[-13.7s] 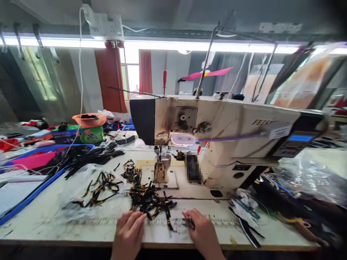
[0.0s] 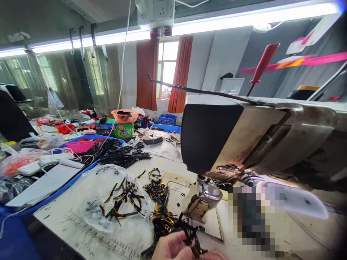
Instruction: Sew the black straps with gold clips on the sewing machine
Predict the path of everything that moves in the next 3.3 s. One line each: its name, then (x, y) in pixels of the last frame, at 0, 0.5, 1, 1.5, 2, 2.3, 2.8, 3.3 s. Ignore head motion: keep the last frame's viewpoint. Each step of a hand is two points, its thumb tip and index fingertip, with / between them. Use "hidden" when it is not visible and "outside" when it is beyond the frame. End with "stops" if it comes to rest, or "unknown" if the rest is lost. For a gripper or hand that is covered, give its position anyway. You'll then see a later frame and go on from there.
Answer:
clear plastic bag: (114, 206) (114, 206) (117, 203) (104, 205) (114, 209) (113, 209) (113, 210) (124, 188)
large bunch of black straps with gold clips: (124, 199) (124, 199) (131, 204) (121, 204) (125, 203) (121, 203) (114, 205) (118, 195)
metal thread snips: hidden hidden hidden (143, 184) (148, 178) (142, 179) (131, 181) (140, 168)

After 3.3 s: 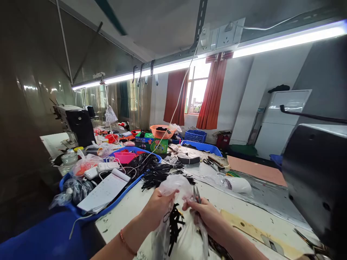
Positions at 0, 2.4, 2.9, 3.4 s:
clear plastic bag: (178, 217) (220, 219) (214, 219) (210, 219)
large bunch of black straps with gold clips: (174, 225) outside outside outside
right hand: (199, 200)/(201, 207) outside outside outside

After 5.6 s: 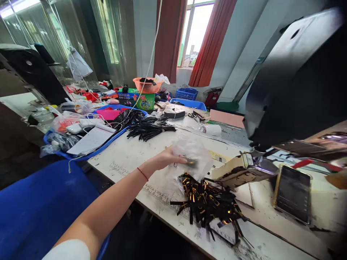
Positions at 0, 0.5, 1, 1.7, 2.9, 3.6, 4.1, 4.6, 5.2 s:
clear plastic bag: (190, 155) (183, 168) (182, 164) (188, 160) (155, 130) (153, 143) (157, 152) (151, 145) (157, 156)
large bunch of black straps with gold clips: (205, 202) (205, 202) (212, 195) (217, 195) (226, 200) (223, 189) (223, 189) (223, 189) hidden
left hand: (203, 162)/(203, 154) (200, 165)/(200, 166) (203, 161)/(205, 166) (210, 161)/(210, 167) (185, 135)/(187, 140) (173, 139)/(175, 143) (164, 134)/(160, 128) (145, 130)/(144, 128) (148, 131)/(144, 127)

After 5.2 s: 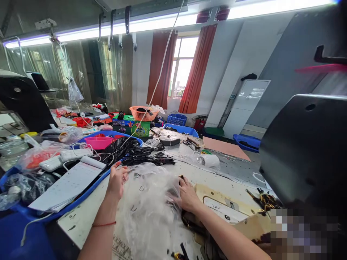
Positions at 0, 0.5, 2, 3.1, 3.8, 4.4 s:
clear plastic bag: (151, 206) (149, 207) (158, 195) (127, 194) (134, 200) (136, 200)
small bunch of black straps with gold clips: (190, 213) (187, 199) (181, 154) (133, 181) (135, 185) (137, 191)
left hand: (142, 170)/(137, 163) (136, 165)/(135, 158) (149, 173)/(153, 174) (144, 156)/(142, 156) (152, 162)/(148, 160) (162, 168)/(161, 154)
right hand: (184, 196)/(186, 184) (189, 180)/(193, 185) (189, 133)/(193, 140) unknown

